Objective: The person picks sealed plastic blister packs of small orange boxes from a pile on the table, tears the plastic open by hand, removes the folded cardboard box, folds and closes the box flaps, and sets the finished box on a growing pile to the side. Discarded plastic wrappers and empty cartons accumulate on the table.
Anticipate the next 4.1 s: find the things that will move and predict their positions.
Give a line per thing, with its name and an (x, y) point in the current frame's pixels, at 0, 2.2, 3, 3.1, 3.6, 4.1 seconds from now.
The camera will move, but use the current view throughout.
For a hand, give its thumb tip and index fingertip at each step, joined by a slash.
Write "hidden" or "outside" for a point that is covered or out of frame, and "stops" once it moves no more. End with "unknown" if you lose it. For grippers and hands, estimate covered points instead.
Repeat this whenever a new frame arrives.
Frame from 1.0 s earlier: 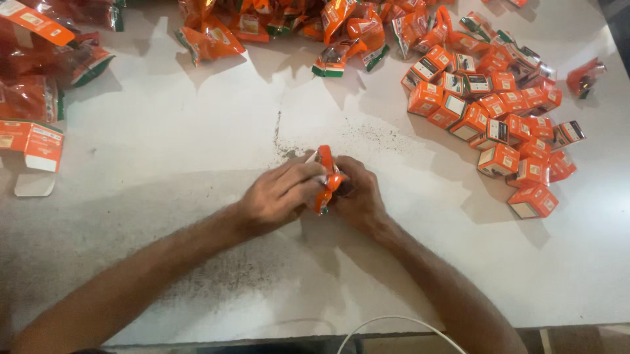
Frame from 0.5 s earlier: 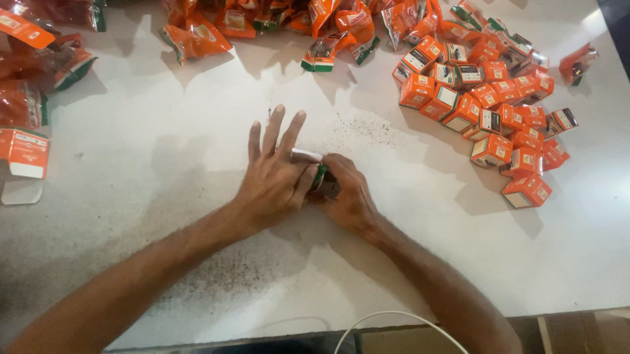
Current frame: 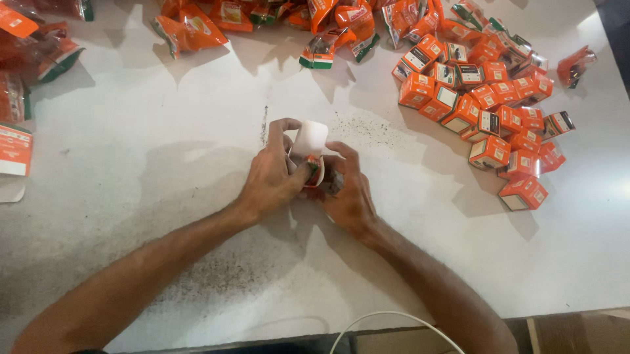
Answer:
small orange carton: (310, 162) (383, 79) stops
orange plastic packet: hidden (171, 9) (254, 119) (266, 133) (314, 181) (303, 160)
right hand: (307, 188)/(325, 148) (319, 164)/(346, 118) (310, 176)/(321, 148) (311, 177)/(318, 151) (312, 180)/(314, 154) (307, 181)/(317, 151)

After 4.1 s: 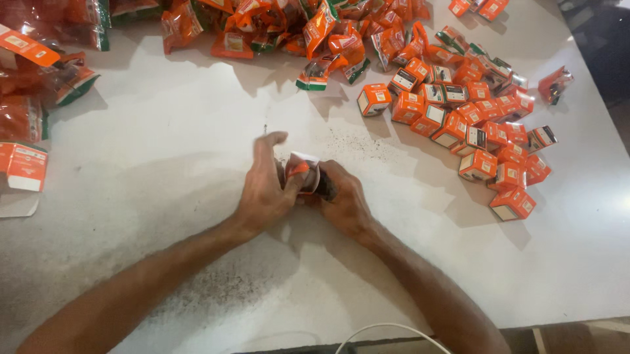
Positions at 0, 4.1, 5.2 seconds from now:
small orange carton: (304, 178) (372, 82) (372, 82)
left hand: (301, 172)/(291, 152) (214, 29)/outside (129, 111)/(124, 99)
right hand: (304, 196)/(314, 167) (325, 175)/(333, 138) (287, 220)/(283, 181)

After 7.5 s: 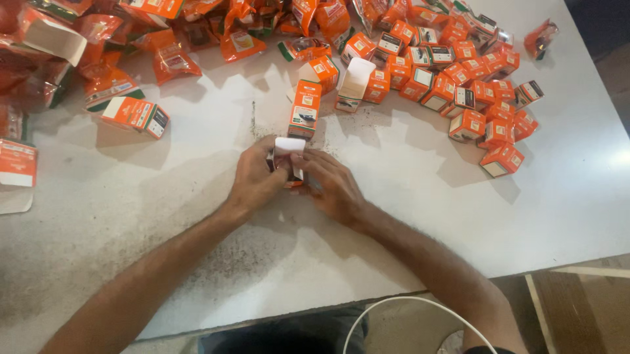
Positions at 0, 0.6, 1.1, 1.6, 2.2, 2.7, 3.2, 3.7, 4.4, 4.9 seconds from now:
small orange carton: (289, 162) (292, 169) (301, 168) (408, 93) stops
small orange carton: (305, 108) (305, 108) (305, 108) (316, 114) (290, 152) (309, 176) (299, 163) (294, 161) (294, 168) (301, 168)
orange plastic packet: (172, 57) (172, 57) (172, 57) (172, 57) (190, 75) (303, 159) (299, 167) hidden hidden hidden
left hand: (287, 158)/(293, 144) (282, 168)/(294, 148) (295, 195)/(291, 177) (301, 165)/(301, 117) (191, 88)/(189, 61) (292, 182)/(294, 168) (301, 174)/(299, 160) (288, 156)/(287, 152) (293, 184)/(295, 159) (295, 187)/(291, 175)
right hand: (295, 189)/(297, 156) (295, 187)/(307, 163) (295, 186)/(307, 153) (326, 140)/(339, 111) (295, 177)/(301, 144) (305, 186)/(306, 159) (300, 190)/(306, 159) (299, 183)/(301, 155) (303, 184)/(313, 157) (301, 186)/(313, 155)

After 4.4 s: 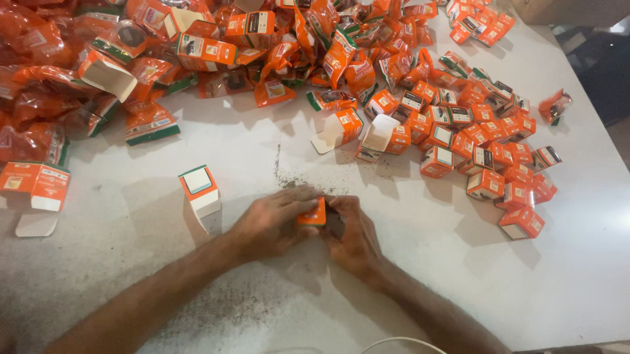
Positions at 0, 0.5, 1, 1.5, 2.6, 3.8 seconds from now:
small orange carton: (312, 211) (318, 212) (369, 182) (424, 150) stops
small orange carton: (376, 138) (376, 138) (376, 138) (339, 184) (315, 218) (304, 211)
orange plastic packet: (274, 91) (274, 91) (274, 91) (279, 92) (313, 220) hidden
left hand: (309, 228)/(314, 204) (311, 231)/(308, 218) (310, 218)/(309, 194) (283, 114)/(276, 83) (306, 231)/(313, 203) (299, 209)/(295, 209)
right hand: (318, 227)/(331, 202) (316, 229)/(331, 201) (376, 182)/(398, 144) (335, 202)/(340, 190) (316, 237)/(314, 204) (312, 238)/(309, 207)

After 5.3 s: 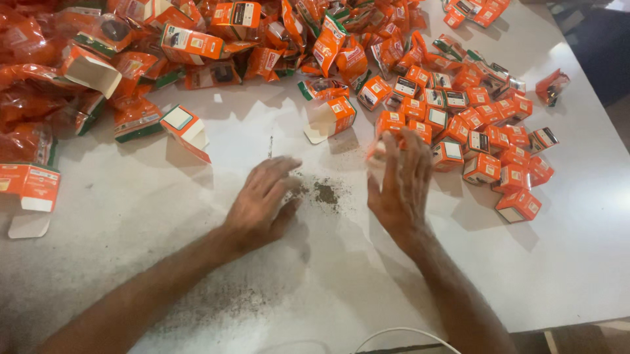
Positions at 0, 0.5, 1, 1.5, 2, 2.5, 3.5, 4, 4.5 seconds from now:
small orange carton: (378, 155) (417, 170) stops
small orange carton: (333, 118) (367, 169) (335, 180) (322, 197) (317, 203) (313, 195) (311, 197) (317, 200) (355, 160)
orange plastic packet: (323, 89) (323, 89) (307, 96) (297, 188) (318, 204) (314, 199) hidden hidden hidden
left hand: (298, 203)/(300, 181) (353, 167)/(372, 145) (320, 118)/(324, 95) (291, 202)/(293, 187) (321, 218)/(318, 194) (310, 195)/(303, 178) (307, 190)/(308, 183) (312, 210)/(312, 198) (261, 173)/(250, 144)
right hand: (364, 176)/(377, 143) (352, 176)/(379, 139) (329, 200)/(343, 169) (318, 217)/(325, 191) (313, 220)/(321, 192) (310, 217)/(328, 183) (315, 216)/(318, 195) (315, 214)/(330, 192) (342, 182)/(363, 149)

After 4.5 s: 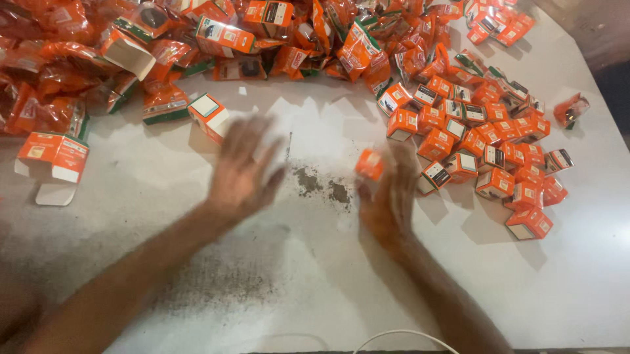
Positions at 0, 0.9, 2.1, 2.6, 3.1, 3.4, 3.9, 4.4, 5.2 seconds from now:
small orange carton: (370, 164) (418, 141) stops
small orange carton: (209, 116) (320, 191) (322, 196) (313, 191) (313, 201) (317, 209) (321, 206) (320, 202) (388, 121)
orange plastic packet: (164, 103) (175, 99) (322, 199) (309, 194) hidden hidden hidden hidden hidden
left hand: (277, 168)/(270, 138) (190, 130)/(190, 108) (323, 197)/(316, 173) (311, 194)/(311, 183) (314, 193)/(314, 192) (314, 220)/(321, 202) (313, 216)/(313, 207) (314, 236)/(317, 216) (253, 56)/(245, 16)
right hand: (354, 185)/(380, 154) (322, 213)/(330, 175) (321, 220)/(331, 190) (325, 214)/(324, 182) (323, 223)/(323, 196) (325, 220)/(342, 189) (324, 219)/(341, 190) (322, 225)/(336, 184) (338, 196)/(357, 156)

